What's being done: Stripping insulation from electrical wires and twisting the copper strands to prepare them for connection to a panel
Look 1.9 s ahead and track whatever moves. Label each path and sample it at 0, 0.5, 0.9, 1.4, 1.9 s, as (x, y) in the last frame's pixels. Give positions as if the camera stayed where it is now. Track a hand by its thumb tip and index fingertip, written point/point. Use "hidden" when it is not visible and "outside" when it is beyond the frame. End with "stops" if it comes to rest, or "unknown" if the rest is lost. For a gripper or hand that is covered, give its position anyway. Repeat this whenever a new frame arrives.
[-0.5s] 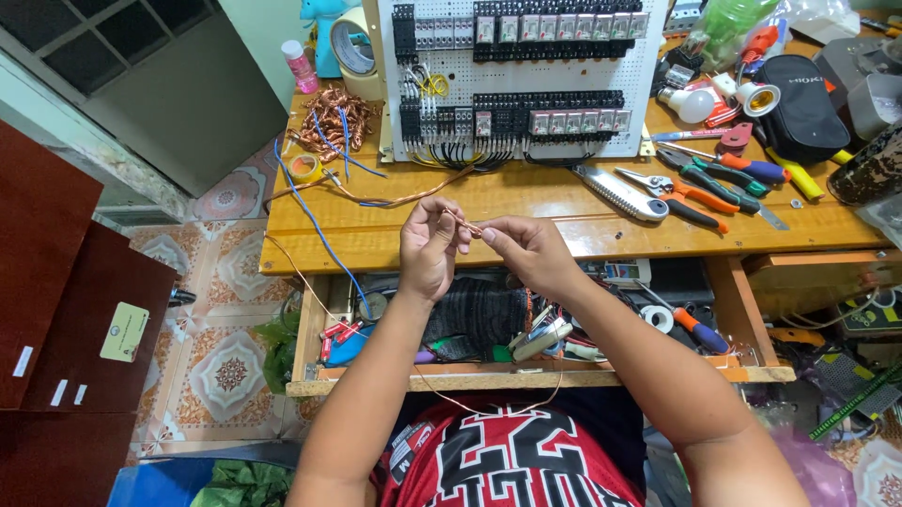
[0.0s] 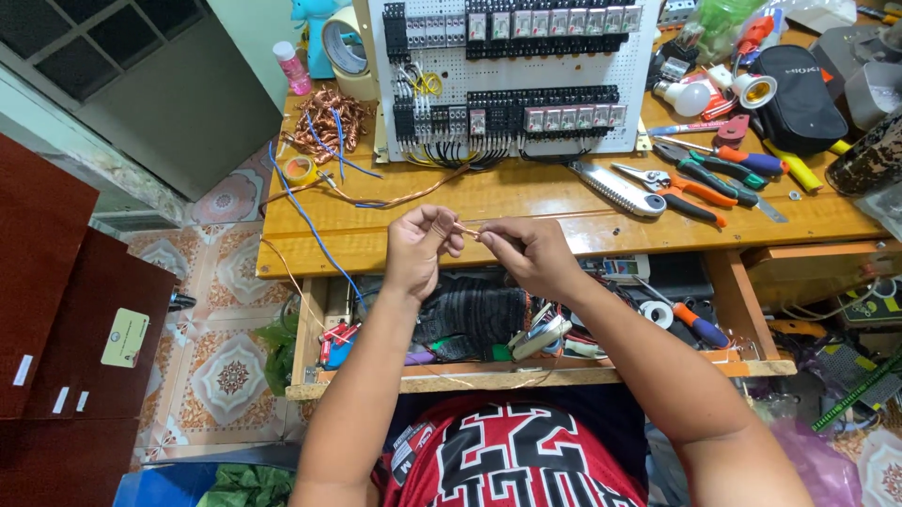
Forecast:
thin twisted copper wire: (468, 231) (482, 237) (483, 233) (459, 210) (460, 226)
left hand: (450, 211)/(453, 215) (480, 239)/(479, 228) (475, 235)/(480, 238) (447, 206)/(454, 207) (439, 206)/(445, 205)

